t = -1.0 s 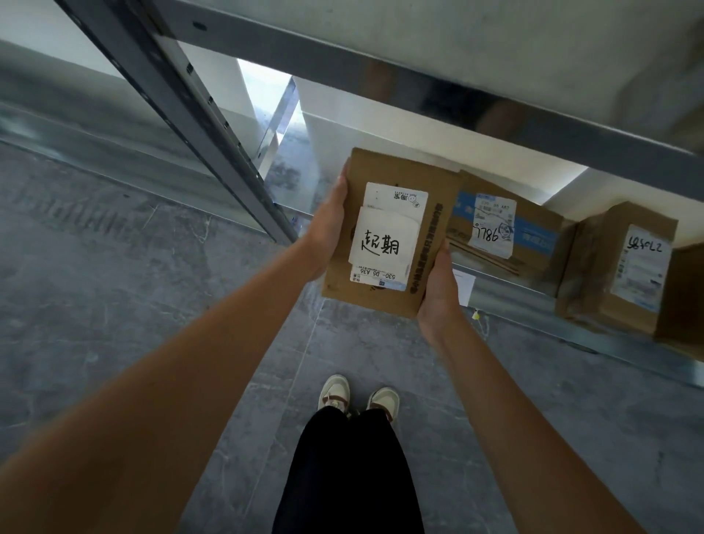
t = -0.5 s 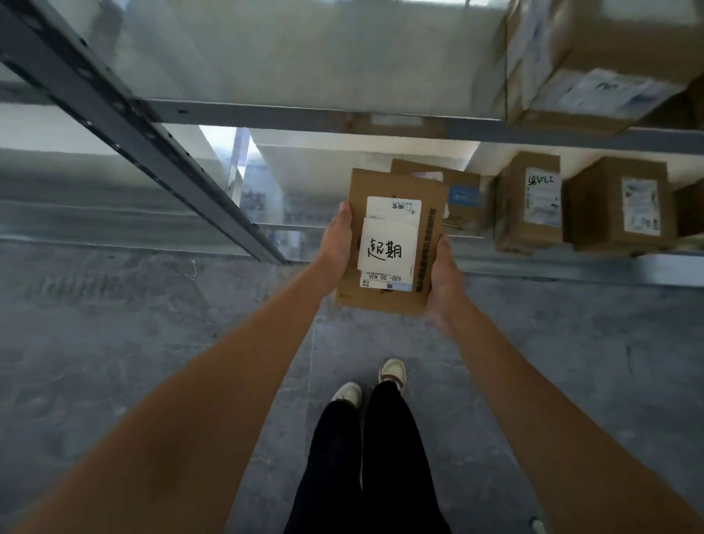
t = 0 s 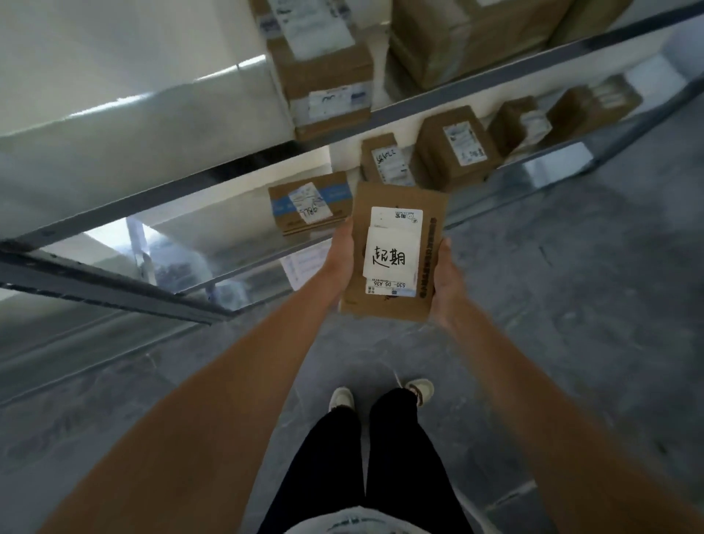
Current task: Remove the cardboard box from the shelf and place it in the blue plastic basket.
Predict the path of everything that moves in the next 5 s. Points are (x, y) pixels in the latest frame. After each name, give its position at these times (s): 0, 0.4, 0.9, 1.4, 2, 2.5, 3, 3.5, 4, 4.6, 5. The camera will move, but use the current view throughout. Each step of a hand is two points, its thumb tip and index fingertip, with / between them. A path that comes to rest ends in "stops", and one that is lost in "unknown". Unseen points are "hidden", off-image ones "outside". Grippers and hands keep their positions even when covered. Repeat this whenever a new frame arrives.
flat cardboard box with white handwritten label: (394, 252) (547, 237) (703, 208) outside outside outside outside outside outside outside outside
left hand: (351, 217)/(381, 229) (516, 196)/(534, 216) (687, 154)/(675, 181) outside outside outside outside outside outside outside outside
right hand: (442, 239)/(407, 252) (607, 244)/(565, 245) outside outside outside outside outside outside outside outside outside

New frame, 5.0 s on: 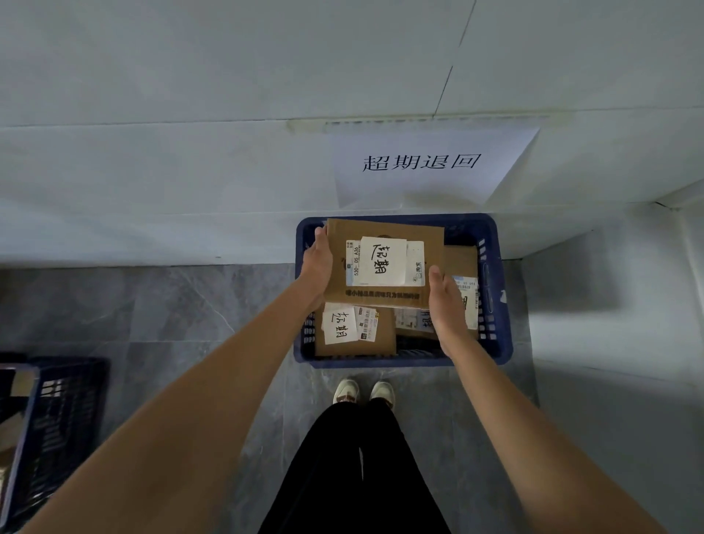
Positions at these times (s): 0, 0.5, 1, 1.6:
flat cardboard box with white handwritten label: (384, 264) (369, 260) (351, 264) (356, 262)
left hand: (317, 228)/(342, 242) (322, 232)/(332, 252) (312, 247)/(327, 255) (323, 246)/(316, 246)
right hand: (433, 266)/(423, 272) (401, 256)/(414, 257) (379, 258)/(390, 265) (380, 257)/(391, 264)

